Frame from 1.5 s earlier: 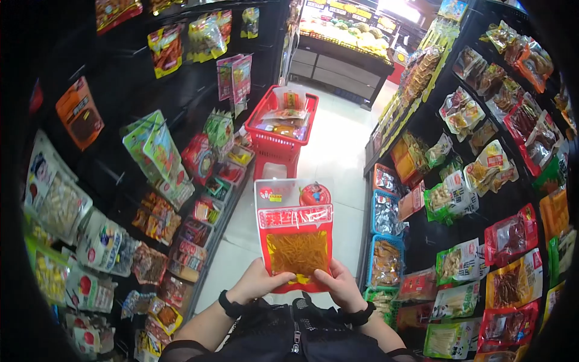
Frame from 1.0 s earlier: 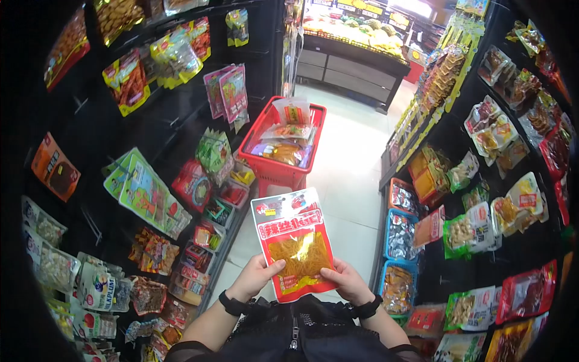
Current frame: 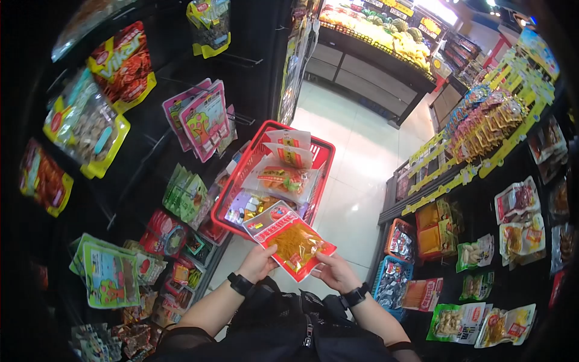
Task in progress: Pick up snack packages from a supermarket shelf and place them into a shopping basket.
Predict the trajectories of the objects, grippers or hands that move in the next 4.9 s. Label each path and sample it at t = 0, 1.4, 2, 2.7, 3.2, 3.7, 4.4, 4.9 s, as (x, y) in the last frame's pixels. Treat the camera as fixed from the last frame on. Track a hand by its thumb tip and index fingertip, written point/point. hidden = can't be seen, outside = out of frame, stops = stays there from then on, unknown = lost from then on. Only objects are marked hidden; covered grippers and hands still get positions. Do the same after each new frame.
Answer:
red spicy strip snack packet: (289, 241) (273, 180) stops
left hand: (275, 243)/(281, 237) outside outside unknown
right hand: (318, 252)/(315, 245) outside outside unknown

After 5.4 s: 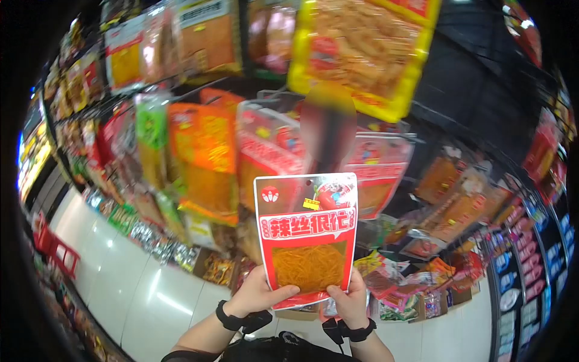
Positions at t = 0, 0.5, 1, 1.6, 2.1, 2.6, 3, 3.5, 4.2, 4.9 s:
red spicy strip snack packet: (306, 240) (116, 287) (76, 293) (54, 255) (42, 244) (42, 232) (40, 223) (35, 224) (36, 214) (37, 223)
left hand: (297, 293)/(298, 264) (133, 328)/(124, 302) (91, 316)/(86, 308) (63, 270)/(62, 268) (49, 256)/(50, 254) (47, 241)/(48, 241) (45, 230)/(45, 230) (38, 230)/(40, 231) (39, 221)/(41, 221) (42, 230)/(44, 230)
right hand: (327, 282)/(336, 262) (141, 319)/(138, 302) (94, 310)/(92, 304) (67, 264)/(66, 264) (50, 248)/(51, 248) (49, 236)/(50, 237) (48, 227)/(49, 228) (41, 227)/(43, 228) (41, 214)/(43, 215) (41, 223)/(42, 225)

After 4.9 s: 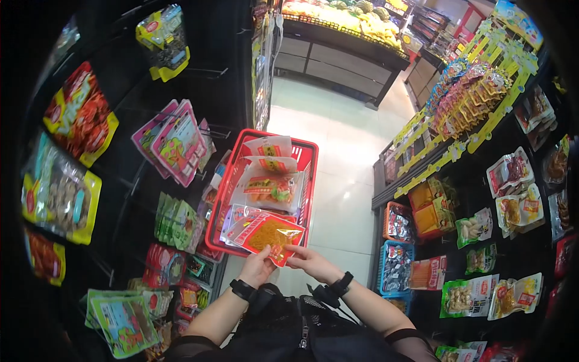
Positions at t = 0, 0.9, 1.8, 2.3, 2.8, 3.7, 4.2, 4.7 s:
red spicy strip snack packet: (267, 234) (309, 217) hidden hidden hidden hidden hidden hidden
left hand: (265, 243)/(273, 240) (368, 278)/(369, 280) outside unknown
right hand: (288, 257)/(284, 244) (356, 304)/(361, 290) outside unknown

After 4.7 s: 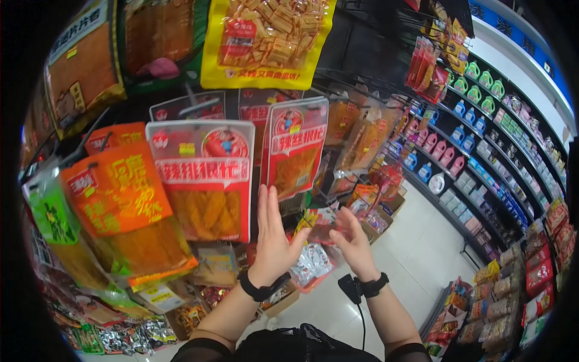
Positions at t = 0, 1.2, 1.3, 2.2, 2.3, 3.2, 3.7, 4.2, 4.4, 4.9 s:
red spicy strip snack packet with barcode: (297, 149) (333, 258) (321, 303) hidden hidden hidden hidden hidden hidden hidden
left hand: (303, 228)/(274, 185) (359, 292)/(333, 274) (356, 323)/(328, 311) unknown
right hand: (330, 236)/(341, 211) (362, 266)/(356, 249) (353, 298)/(344, 283) unknown

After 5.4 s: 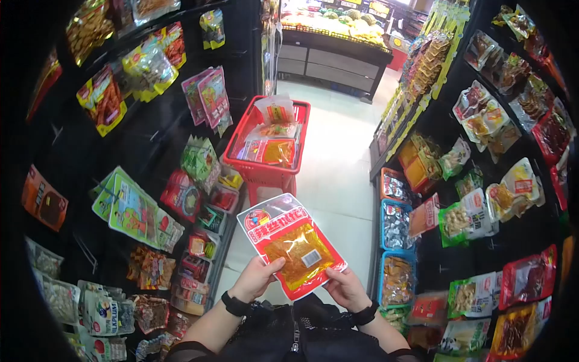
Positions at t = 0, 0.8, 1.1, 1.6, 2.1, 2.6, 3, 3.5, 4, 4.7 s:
red spicy strip snack packet with barcode: (290, 245) (292, 167) (274, 155) (273, 142) stops
left hand: (283, 258)/(287, 249) (266, 151)/(270, 150) (254, 137)/(246, 143) (294, 129)/(290, 132) (377, 247)/(381, 251) outside unknown
right hand: (329, 267)/(323, 256) (314, 157)/(310, 155) (289, 144)/(287, 144) (307, 138)/(311, 138) (357, 248)/(362, 246) outside outside unknown

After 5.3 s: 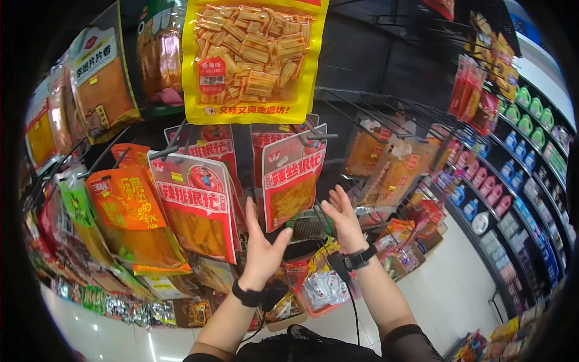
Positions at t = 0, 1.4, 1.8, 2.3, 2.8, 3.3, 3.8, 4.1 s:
red spicy strip snack packet: (293, 178) outside hidden hidden hidden hidden hidden hidden
left hand: (285, 230)/(249, 196) outside unknown
right hand: (324, 201)/(338, 185) outside unknown

